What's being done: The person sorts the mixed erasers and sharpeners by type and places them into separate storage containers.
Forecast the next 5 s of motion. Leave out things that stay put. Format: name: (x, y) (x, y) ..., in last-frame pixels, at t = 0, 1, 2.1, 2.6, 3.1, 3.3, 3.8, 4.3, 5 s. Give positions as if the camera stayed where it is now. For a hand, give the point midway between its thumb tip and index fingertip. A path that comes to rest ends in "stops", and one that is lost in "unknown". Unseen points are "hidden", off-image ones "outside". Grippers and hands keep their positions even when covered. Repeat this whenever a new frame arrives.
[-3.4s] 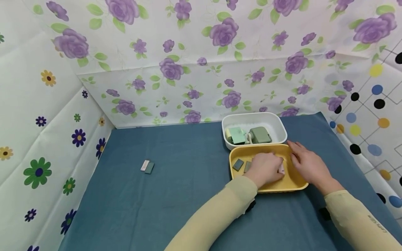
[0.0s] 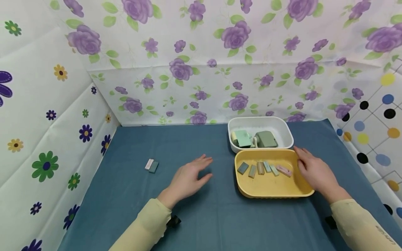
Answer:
left hand: (211, 167) (166, 171) (156, 166) stops

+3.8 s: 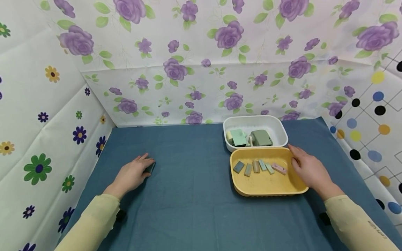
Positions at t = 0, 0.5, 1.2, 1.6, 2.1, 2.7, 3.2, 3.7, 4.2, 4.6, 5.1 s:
dark teal eraser: (151, 167) (153, 168) (157, 168) (167, 169) (182, 170) (200, 171) (213, 174) (226, 173) (237, 173) (245, 176) (245, 177)

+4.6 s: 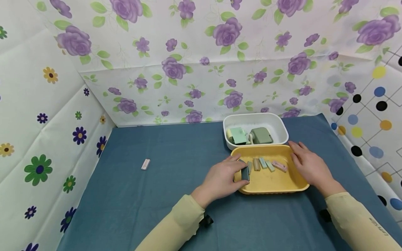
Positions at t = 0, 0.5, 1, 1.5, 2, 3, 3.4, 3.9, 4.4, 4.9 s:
dark teal eraser: (245, 174) (245, 175) (243, 179) hidden hidden (241, 181) stops
left hand: (245, 173) (245, 173) (238, 179) (238, 180) (239, 178) (239, 164) (201, 156) (151, 161) (147, 163) (146, 163)

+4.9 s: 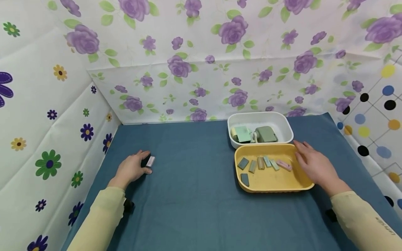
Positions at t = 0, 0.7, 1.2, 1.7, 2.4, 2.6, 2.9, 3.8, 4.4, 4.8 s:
small pale pink eraser: (151, 161) (151, 161) (151, 161) (151, 162) (150, 162) (150, 163) (150, 163) (149, 162) (156, 161) (163, 160)
left hand: (151, 160) (151, 161) (151, 160) (152, 161) (153, 162) (152, 163) (152, 163) (151, 162) (158, 161) (165, 161)

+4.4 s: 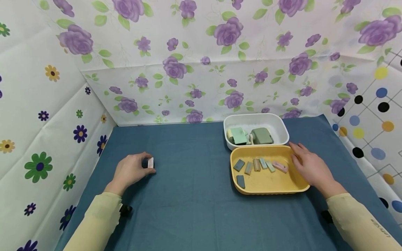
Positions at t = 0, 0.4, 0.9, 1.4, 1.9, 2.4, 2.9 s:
small pale pink eraser: (151, 163) (158, 162) (174, 160) (192, 163) (223, 168) (245, 173) (256, 180)
left hand: (153, 163) (160, 163) (176, 160) (193, 163) (224, 169) (246, 174) (255, 182)

